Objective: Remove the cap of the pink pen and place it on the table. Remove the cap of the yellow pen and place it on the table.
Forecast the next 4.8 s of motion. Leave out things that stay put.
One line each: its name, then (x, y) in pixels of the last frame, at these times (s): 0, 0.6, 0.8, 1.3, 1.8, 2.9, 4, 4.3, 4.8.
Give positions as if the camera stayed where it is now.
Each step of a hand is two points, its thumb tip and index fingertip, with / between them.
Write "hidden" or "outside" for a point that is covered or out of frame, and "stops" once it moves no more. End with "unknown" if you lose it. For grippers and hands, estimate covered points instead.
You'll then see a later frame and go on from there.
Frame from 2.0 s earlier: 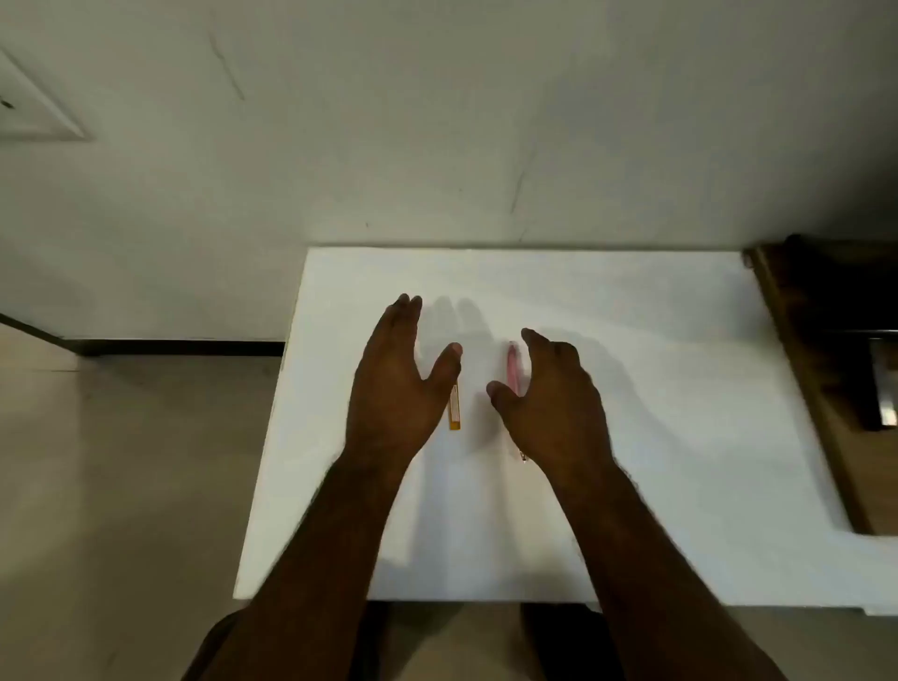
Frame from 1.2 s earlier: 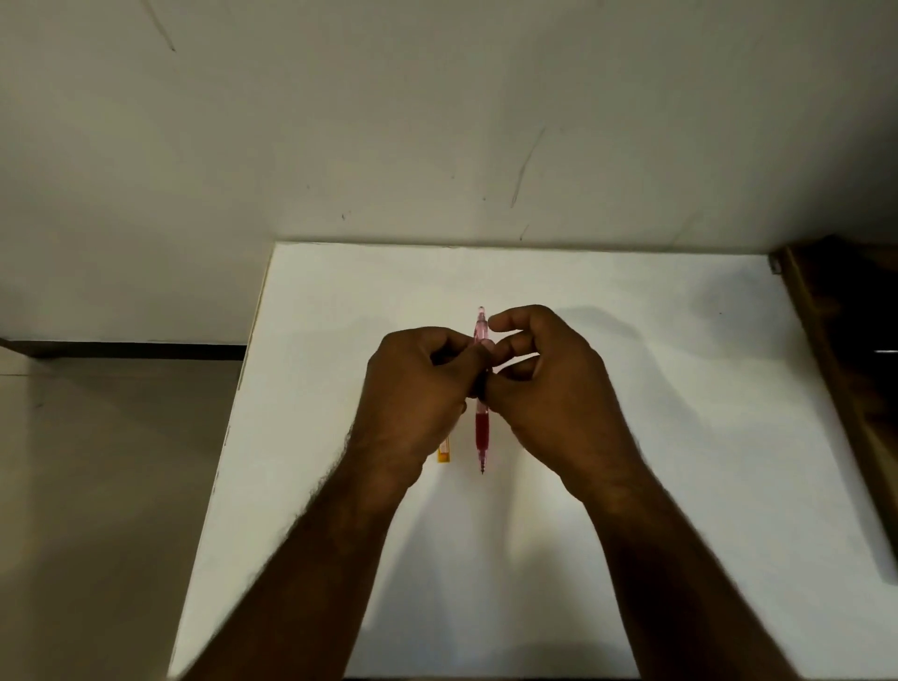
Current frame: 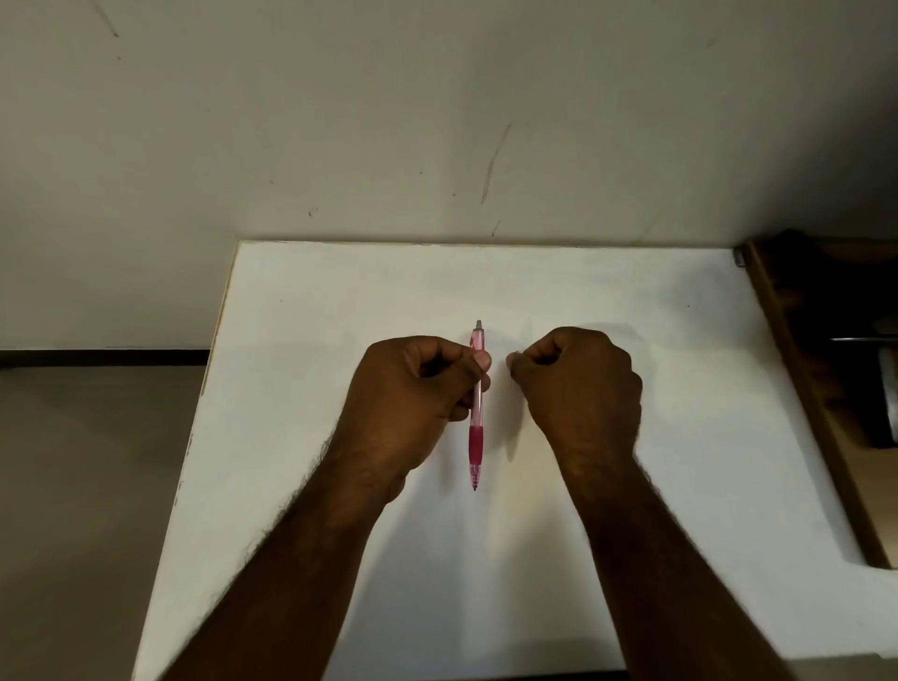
small gray pencil eraser: (478, 324) (483, 333) (485, 335) (489, 339) hidden hidden hidden hidden hidden
yellow lead refill case: (408, 449) (408, 449) (408, 449) (408, 449) (408, 449) (408, 449) (438, 376) (440, 364) (417, 346)
small orange case cap: hidden hidden hidden hidden hidden hidden (463, 361) (479, 342) (442, 393)
left hand: (484, 348)/(491, 363) (485, 355)/(492, 371) (488, 359)/(494, 375) (493, 360)/(496, 379) (490, 372)/(495, 386) (431, 353)/(401, 363) (473, 364)/(453, 366) (470, 362)/(458, 353) (440, 346)/(433, 336)
right hand: (518, 347)/(533, 369) (534, 311)/(543, 343) (519, 307)/(515, 332) (499, 325)/(490, 333) (540, 341)/(548, 371) (470, 416)/(499, 409) (474, 349)/(475, 351) (489, 329)/(492, 331) (444, 381)/(458, 378)

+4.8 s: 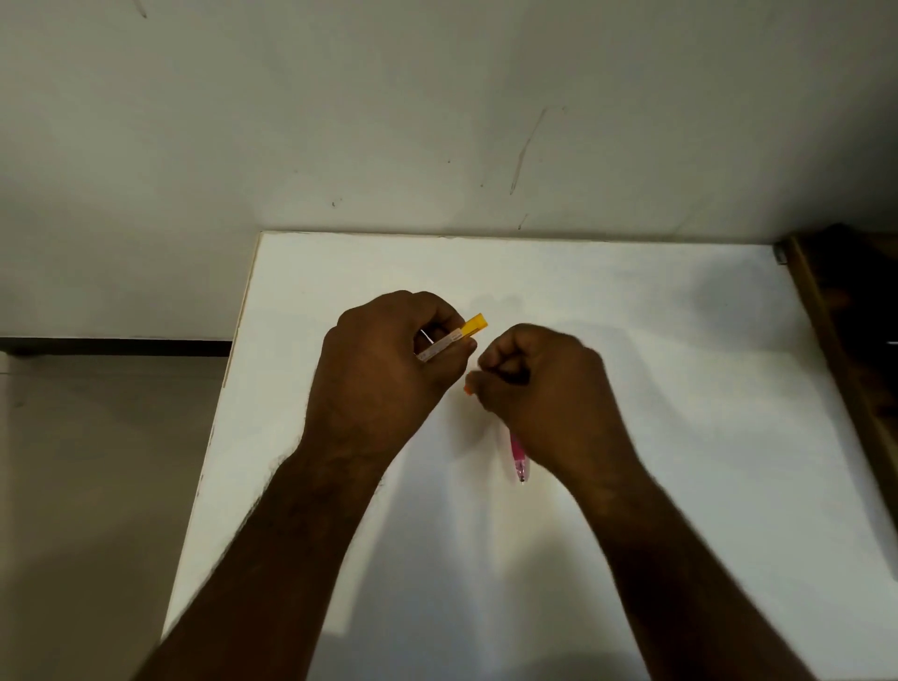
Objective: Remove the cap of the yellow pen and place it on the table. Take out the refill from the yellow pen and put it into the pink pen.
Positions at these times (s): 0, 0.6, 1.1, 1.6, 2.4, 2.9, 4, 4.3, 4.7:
yellow lead refill case: (452, 338) (447, 337) (453, 337) (441, 331) (450, 332) (452, 336) (436, 342) (445, 366) (447, 365)
small orange case cap: (469, 389) (455, 412) stops
left hand: (468, 340)/(460, 330) (466, 340)/(464, 327) (462, 342)/(475, 324) (459, 335)/(458, 317) (467, 339)/(463, 321) (470, 342)/(469, 323) (462, 339)/(455, 322) (467, 360)/(456, 342) (469, 362)/(453, 342)
right hand: (469, 377)/(485, 374) (501, 328)/(494, 327) (488, 348)/(478, 332) (504, 334)/(490, 320) (501, 329)/(501, 324) (503, 329)/(505, 321) (569, 302)/(590, 291) (562, 304)/(583, 291) (557, 306)/(578, 293)

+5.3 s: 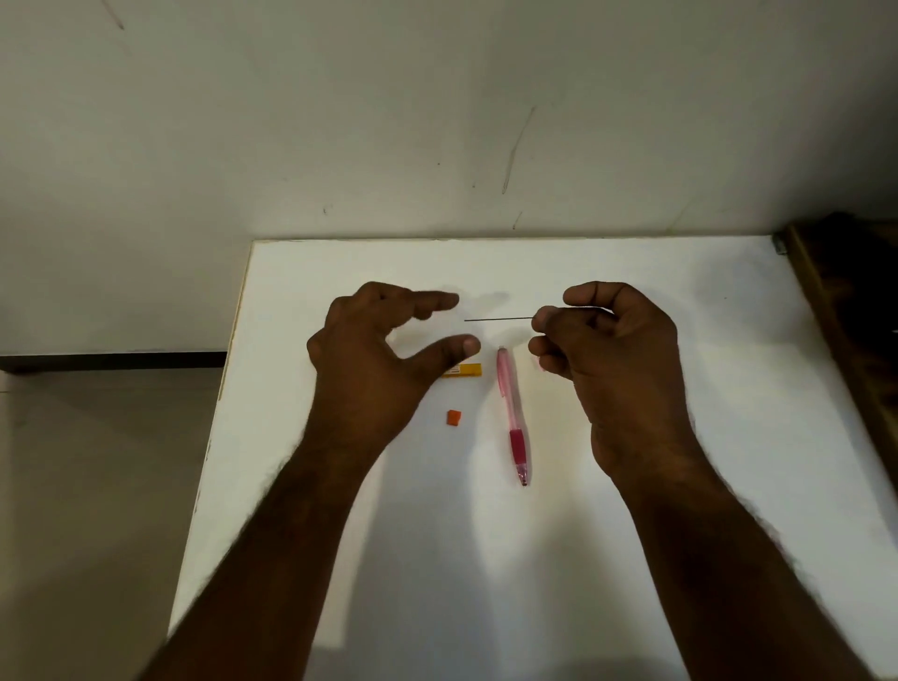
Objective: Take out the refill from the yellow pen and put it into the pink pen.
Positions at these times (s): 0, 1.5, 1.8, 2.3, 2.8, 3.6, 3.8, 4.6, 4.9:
pink mechanical pencil: (512, 414) (512, 414) (516, 411) (482, 319) (468, 320) (463, 312) (466, 310) (462, 314) (460, 315)
thin black pencil lead: (501, 319) (576, 282) (579, 280) (563, 272) (554, 277) (545, 284) (539, 289) hidden hidden
left hand: (478, 334)/(455, 293) (554, 397)/(491, 406) (529, 401)/(492, 421) (484, 329)/(472, 324) (468, 323)/(454, 323) (461, 311)/(458, 300) stops
right hand: (547, 310)/(568, 298) (598, 279)/(592, 282) (599, 281)/(594, 283) (587, 271)/(577, 279) (582, 270)/(572, 282) (570, 279)/(560, 287) (555, 287)/(542, 294) (580, 325)/(543, 290) (595, 313)/(579, 303)

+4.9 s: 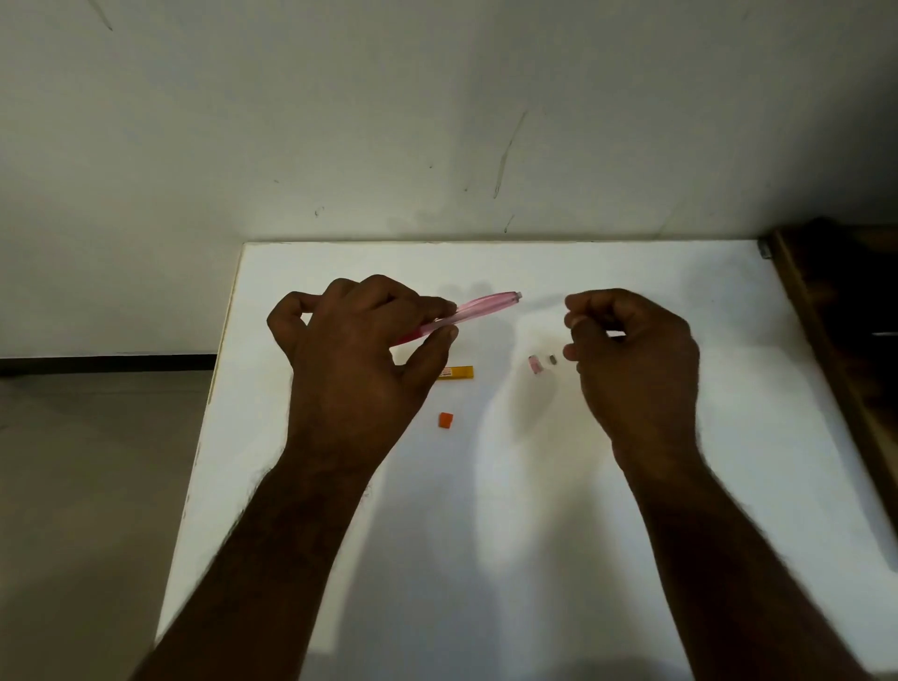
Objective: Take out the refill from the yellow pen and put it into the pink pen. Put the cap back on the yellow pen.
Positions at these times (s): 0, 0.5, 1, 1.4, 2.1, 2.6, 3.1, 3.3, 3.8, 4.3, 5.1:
pink mechanical pencil: (452, 317) (452, 319) (460, 326) (461, 325) (455, 323) (453, 323) (455, 327) (456, 326) (456, 330) (461, 335) (513, 392)
translucent pink pencil cap: (535, 365) (535, 365) (535, 365) (535, 365) (535, 365) (535, 365) (541, 321) (544, 300) (529, 306) (527, 302) (507, 323)
small gray pencil eraser: (553, 359) (547, 331) (539, 295) (535, 300) (525, 302) (522, 302) (526, 308) (525, 306) hidden hidden hidden
left hand: (450, 318)/(448, 304) (452, 320)/(451, 308) (463, 324)/(458, 311) (465, 323)/(460, 311) (453, 316)/(454, 308) (452, 317)/(450, 307) (455, 322)/(451, 313) (454, 321)/(450, 312) (457, 323)/(453, 313) (466, 329)/(459, 321) (420, 334)/(417, 334)
right hand: (585, 316)/(570, 305) (547, 351)/(555, 365) (550, 301)/(546, 292) (545, 301)/(538, 296) (539, 306)/(529, 303) (556, 314)/(548, 305) (544, 332)/(531, 323) (560, 303)/(553, 292) (542, 311)/(537, 297) (532, 310)/(536, 284) (512, 366)/(519, 361)

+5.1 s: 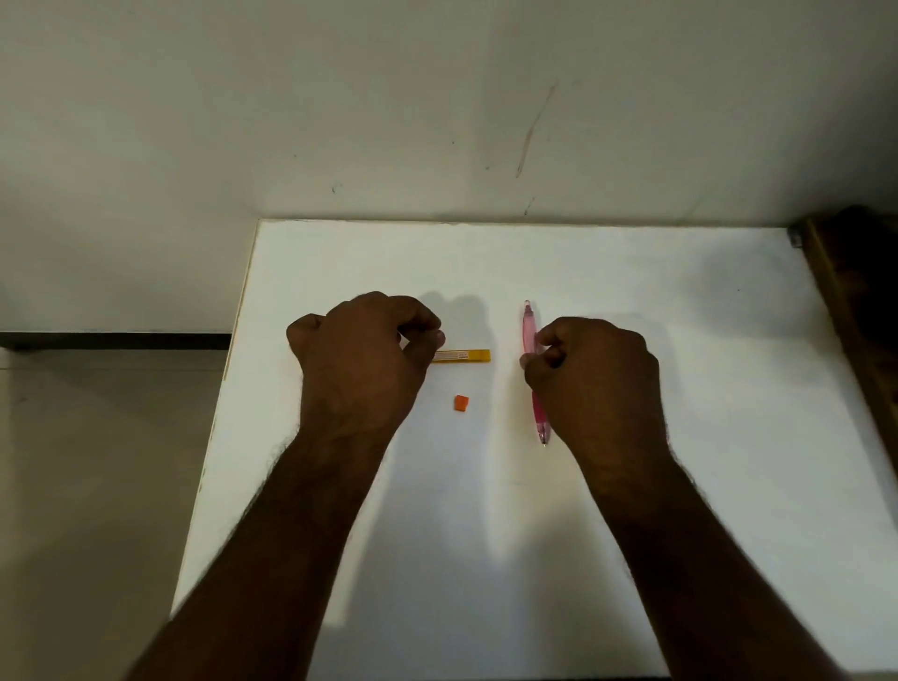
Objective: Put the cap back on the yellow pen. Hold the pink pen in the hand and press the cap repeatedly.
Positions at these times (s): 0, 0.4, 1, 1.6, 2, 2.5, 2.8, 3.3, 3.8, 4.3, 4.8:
pink mechanical pencil: (535, 375) (540, 384) (540, 384) (540, 384) (540, 384) (540, 384) (537, 380) (532, 374) (552, 324) (559, 320) (611, 308)
translucent pink pencil cap: (528, 306) (529, 307) hidden hidden hidden hidden hidden (524, 306) (592, 265) (597, 259) (673, 264)
yellow lead refill case: (455, 357) (455, 357) (453, 358) (481, 329) (475, 332) (481, 342) (457, 361) (464, 367) stops
small orange case cap: (460, 403) (460, 403) (492, 358) (526, 308) (519, 311) (497, 324) (461, 341) (457, 334) stops
left hand: (438, 315)/(435, 316) (427, 311)/(427, 313) (470, 350)/(455, 333) (497, 321)/(483, 318) (494, 320)/(480, 320) (488, 332)/(466, 342) (456, 347)/(431, 371) (472, 344)/(426, 375) (472, 348)/(426, 388) (460, 349)/(426, 383) (461, 311)/(434, 320)
right hand: (531, 351)/(537, 346) (468, 367)/(480, 354) (507, 341)/(518, 328) (534, 313)/(539, 302) (530, 316)/(531, 304) (511, 339)/(504, 310) (494, 354)/(493, 303) (528, 360)/(538, 321) (557, 297)/(550, 287) (560, 293)/(554, 280) (678, 258)/(622, 281)

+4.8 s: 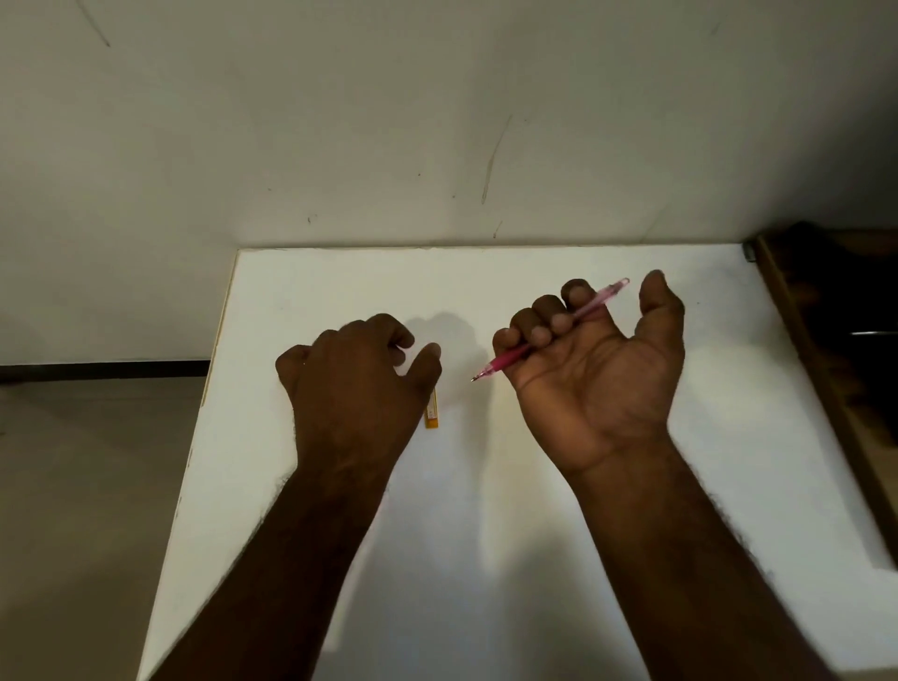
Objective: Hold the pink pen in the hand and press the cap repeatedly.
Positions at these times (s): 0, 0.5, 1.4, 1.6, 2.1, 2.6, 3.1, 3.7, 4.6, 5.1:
pink mechanical pencil: (551, 329) (580, 328) (590, 325) (588, 324) (585, 323) (575, 319) (551, 324) (551, 323) (542, 320) (519, 308)
translucent pink pencil cap: (623, 284) (655, 304) (669, 298) (667, 296) (659, 291) (652, 288) (631, 295) (633, 289) (619, 282) (593, 261)
left hand: (432, 333)/(407, 342) (444, 334)/(409, 302) (454, 337)/(411, 286) (453, 333)/(410, 282) (429, 310)/(415, 285) (416, 332)/(423, 297) (413, 323)/(414, 284) (410, 327)/(419, 289) (410, 320)/(421, 290) (411, 318)/(419, 285)
right hand: (628, 278)/(576, 301) (656, 287)/(617, 320) (666, 287)/(624, 314) (665, 285)/(621, 313) (655, 282)/(608, 311) (646, 280)/(601, 311) (630, 282)/(586, 315) (627, 279)/(586, 313) (577, 275)/(564, 280) (572, 268)/(540, 279)

